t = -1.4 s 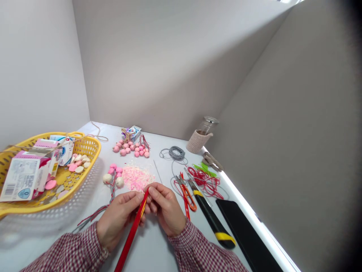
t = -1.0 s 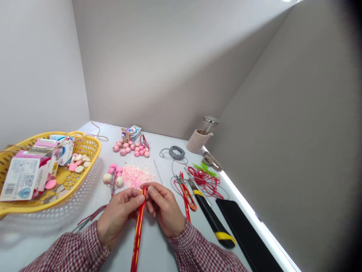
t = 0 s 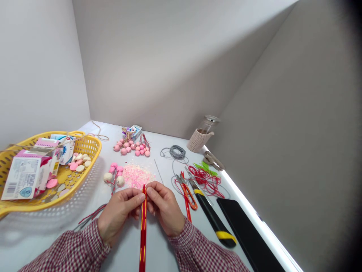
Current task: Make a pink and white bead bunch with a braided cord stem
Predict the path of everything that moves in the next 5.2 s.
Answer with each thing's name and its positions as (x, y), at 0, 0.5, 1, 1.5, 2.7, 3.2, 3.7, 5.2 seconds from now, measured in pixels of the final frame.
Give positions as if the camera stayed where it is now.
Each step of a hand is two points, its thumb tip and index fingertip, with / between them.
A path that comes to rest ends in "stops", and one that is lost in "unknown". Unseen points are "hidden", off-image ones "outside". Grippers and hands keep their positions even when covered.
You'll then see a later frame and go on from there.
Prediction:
red and gold pull-bow ribbon: (144, 226) (142, 218) (136, 201) (126, 184) (123, 177) (125, 175) (130, 180) (138, 191)
left hand: (149, 195)/(147, 203) (157, 206)/(155, 215) (142, 187)/(149, 191) (127, 173)/(133, 173) (128, 175)/(130, 171) (132, 179)/(135, 174) (136, 182)/(139, 178) (145, 188)/(142, 200)
right hand: (147, 188)/(145, 192) (157, 179)/(157, 184) (157, 178)/(155, 186) (138, 208)/(135, 211) (147, 204)/(139, 201) (146, 202)/(141, 198) (144, 197)/(143, 207) (150, 188)/(144, 193)

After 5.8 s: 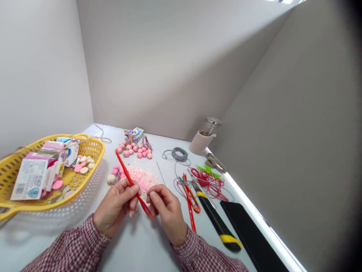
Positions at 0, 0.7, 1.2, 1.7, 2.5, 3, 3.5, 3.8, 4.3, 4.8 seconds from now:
red and gold pull-bow ribbon: (133, 186) (125, 179) (125, 179) (124, 177) (125, 178) (124, 177) (127, 179) (126, 179) (128, 180) (135, 187)
left hand: (142, 185)/(138, 191) (136, 181)/(136, 184) (137, 182)/(135, 182) (139, 184)/(136, 184) (143, 184)/(137, 190) (142, 185)/(137, 185) (147, 196)/(143, 188) (148, 199)/(143, 189) (145, 197)/(141, 197) (147, 193)/(141, 197)
right hand: (150, 192)/(148, 196) (149, 202)/(146, 201) (146, 203)/(145, 201) (146, 202)/(144, 198) (145, 204)/(146, 209) (146, 200)/(147, 213) (148, 191)/(153, 207) (149, 190)/(153, 206) (150, 193)/(149, 207) (145, 205)/(138, 200)

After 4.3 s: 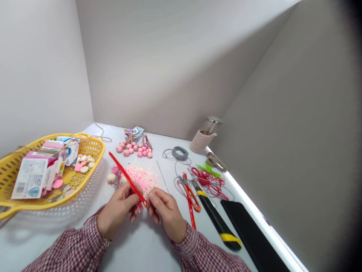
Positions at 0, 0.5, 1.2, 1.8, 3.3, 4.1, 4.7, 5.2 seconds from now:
red and gold pull-bow ribbon: (128, 179) (135, 187) (137, 186) (137, 186) (137, 194) (135, 189) (136, 182) (135, 178)
left hand: (145, 196)/(141, 196) (147, 193)/(141, 197) (148, 199)/(145, 204) (150, 198)/(146, 200) (143, 184)/(144, 191) (141, 183)/(142, 188) (144, 184)/(141, 190) (143, 185)/(138, 196)
right hand: (150, 192)/(149, 207) (145, 204)/(138, 199) (145, 202)/(143, 194) (150, 193)/(144, 196) (149, 191)/(148, 199) (143, 194)/(146, 195) (144, 197)/(143, 202) (143, 199)/(144, 204)

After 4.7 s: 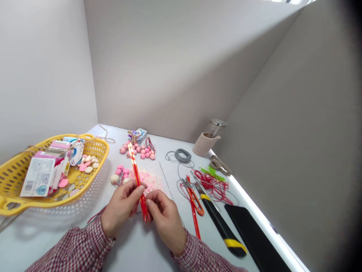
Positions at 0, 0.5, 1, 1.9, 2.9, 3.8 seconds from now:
red and gold pull-bow ribbon: (139, 184) (139, 180) (140, 179) (128, 185) (132, 186) (134, 182)
left hand: (148, 186)/(145, 192) (147, 187)/(141, 198) (147, 187)/(145, 192) (134, 176)/(134, 185) (137, 177)/(138, 182) (138, 178)/(142, 183)
right hand: (147, 199)/(147, 204) (146, 201)/(147, 206) (146, 205)/(147, 211) (135, 212)/(137, 215) (137, 204)/(139, 208) (135, 204)/(135, 216)

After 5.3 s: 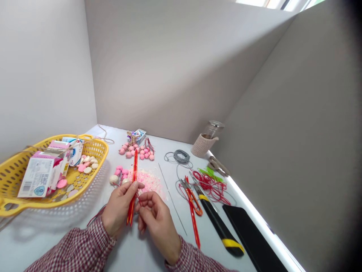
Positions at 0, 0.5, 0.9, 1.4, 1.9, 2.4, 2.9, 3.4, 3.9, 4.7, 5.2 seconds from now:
red and gold pull-bow ribbon: (134, 187) (137, 186) (137, 188) (133, 190) (129, 191) (123, 190) (128, 188) (132, 186) (130, 188) (130, 192) (131, 192)
left hand: (141, 182)/(144, 183) (145, 184)/(147, 186) (143, 184)/(148, 188) (137, 180)/(138, 188) (132, 177)/(134, 184) (128, 170)/(132, 175) (134, 175)/(136, 176) (140, 180)/(139, 189) (132, 178)/(138, 181) (136, 176)/(137, 184) (135, 175)/(139, 185)
right hand: (139, 205)/(140, 201) (138, 199)/(141, 201) (140, 197)/(140, 210) (136, 201)/(139, 218) (134, 208)/(137, 224) (129, 218)/(137, 233) (132, 205)/(134, 221) (130, 207)/(134, 225) (129, 208)/(132, 226) (129, 211)/(132, 228) (128, 214)/(130, 231)

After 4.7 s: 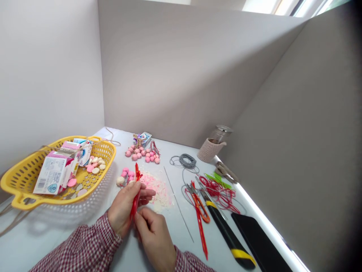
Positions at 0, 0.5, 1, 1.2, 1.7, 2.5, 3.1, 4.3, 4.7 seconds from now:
red and gold pull-bow ribbon: (136, 194) (137, 194) (138, 186) (137, 186) (141, 193) (138, 180) (133, 185) (134, 188) (135, 188)
left hand: (143, 179)/(144, 187) (142, 178)/(145, 188) (149, 185)/(147, 193) (148, 183)/(146, 198) (148, 186)/(148, 193) (144, 179)/(143, 187) (140, 176)/(140, 183) (139, 178)/(142, 179) (141, 177)/(145, 178)
right hand: (136, 213)/(138, 230) (134, 216)/(137, 234) (134, 218)/(133, 235) (134, 217)/(135, 233) (137, 213)/(136, 228) (133, 226)/(134, 241) (130, 237)/(134, 252) (134, 226)/(139, 243) (133, 228)/(135, 242)

